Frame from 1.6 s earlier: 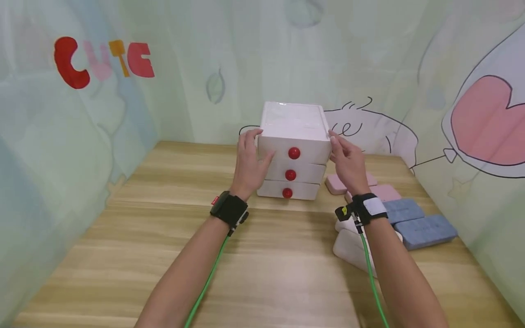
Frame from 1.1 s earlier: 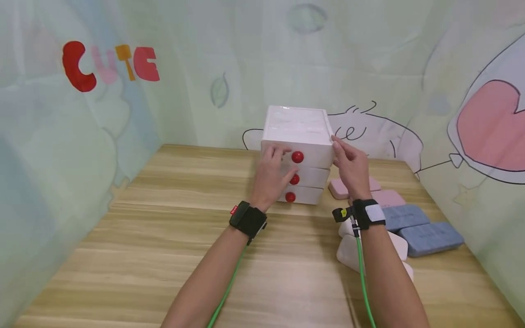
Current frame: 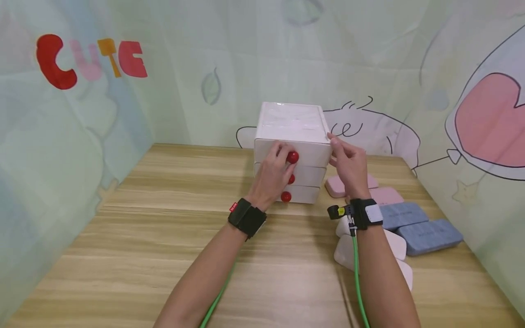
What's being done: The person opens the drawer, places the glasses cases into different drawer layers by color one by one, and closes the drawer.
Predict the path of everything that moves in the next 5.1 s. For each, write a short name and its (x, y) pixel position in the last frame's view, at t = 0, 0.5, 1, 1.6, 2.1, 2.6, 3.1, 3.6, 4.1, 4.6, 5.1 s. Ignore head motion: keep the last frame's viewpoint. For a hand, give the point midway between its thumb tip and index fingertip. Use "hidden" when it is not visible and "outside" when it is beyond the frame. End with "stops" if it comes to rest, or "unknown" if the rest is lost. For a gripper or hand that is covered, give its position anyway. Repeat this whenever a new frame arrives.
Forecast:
white drawer with red knob: (292, 153) (293, 156) (293, 158) (293, 160) (292, 160) (294, 161) (293, 162) (293, 164) stops
left hand: (285, 158) (285, 162) (284, 165) (285, 169) (283, 173) (285, 174) (285, 179) (285, 182) (285, 185) (286, 187) (288, 190)

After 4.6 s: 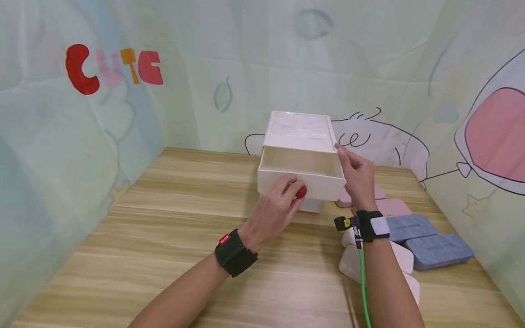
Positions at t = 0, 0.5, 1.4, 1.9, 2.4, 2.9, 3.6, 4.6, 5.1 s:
white drawer with red knob: (301, 173) (302, 174) (303, 177) (304, 179) (303, 182) (303, 183) stops
left hand: (293, 193) (295, 195) (299, 201) (298, 201) (295, 208) (296, 211) (295, 214) (296, 218) (296, 218)
right hand: (326, 148) (327, 148) (327, 148) (328, 148) (327, 148) (327, 148) (328, 148) (331, 167) (337, 202)

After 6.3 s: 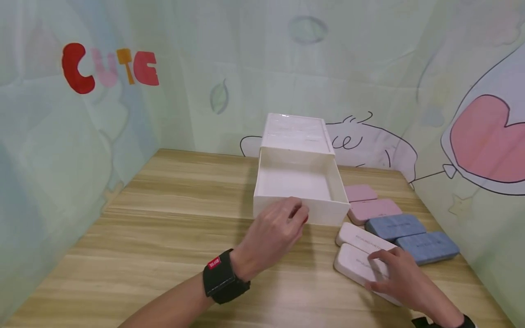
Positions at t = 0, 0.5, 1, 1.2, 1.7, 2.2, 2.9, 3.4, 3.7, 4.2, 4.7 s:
white glasses case: (369, 273) (368, 274) (367, 276) (366, 276) (367, 273) (366, 267) (366, 250) (370, 234) (375, 222) (376, 207) (376, 190)
right hand: (354, 268) (362, 273) (355, 274) (349, 271) (351, 273) (351, 269) (357, 249) (361, 234) (367, 224) (370, 211) (372, 194)

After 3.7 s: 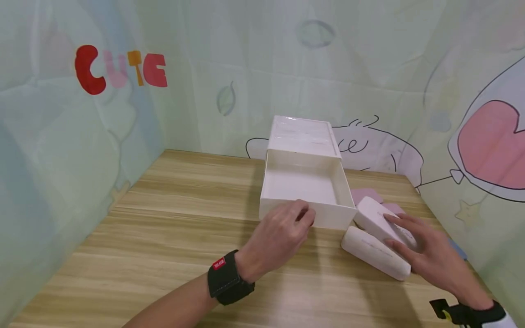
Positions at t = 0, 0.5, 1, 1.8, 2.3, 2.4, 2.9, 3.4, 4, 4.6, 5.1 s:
white glasses case: (387, 225) (389, 210) (389, 195) (375, 176) (359, 168) (355, 165) (335, 162) (317, 163) (306, 167) (303, 177) (302, 176)
right hand: (373, 227) (377, 214) (378, 198) (363, 181) (347, 173) (343, 170) (323, 164) (307, 167) (296, 173) (292, 180) (292, 179)

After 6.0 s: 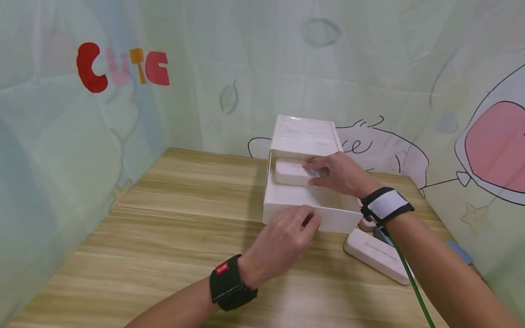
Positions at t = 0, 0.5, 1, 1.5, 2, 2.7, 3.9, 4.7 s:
right hand: (296, 175) (297, 171) (299, 171) (314, 174) (340, 184) (354, 225) (360, 252) (360, 245)

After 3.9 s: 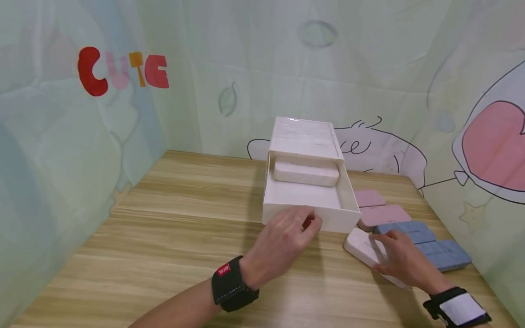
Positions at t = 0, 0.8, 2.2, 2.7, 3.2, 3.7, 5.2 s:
white glasses case: (379, 256) (380, 251) (390, 215) (393, 199) (382, 186) (365, 178) (311, 182)
right hand: (360, 252) (360, 245) (375, 215) (381, 201) (370, 190) (356, 182) (298, 191)

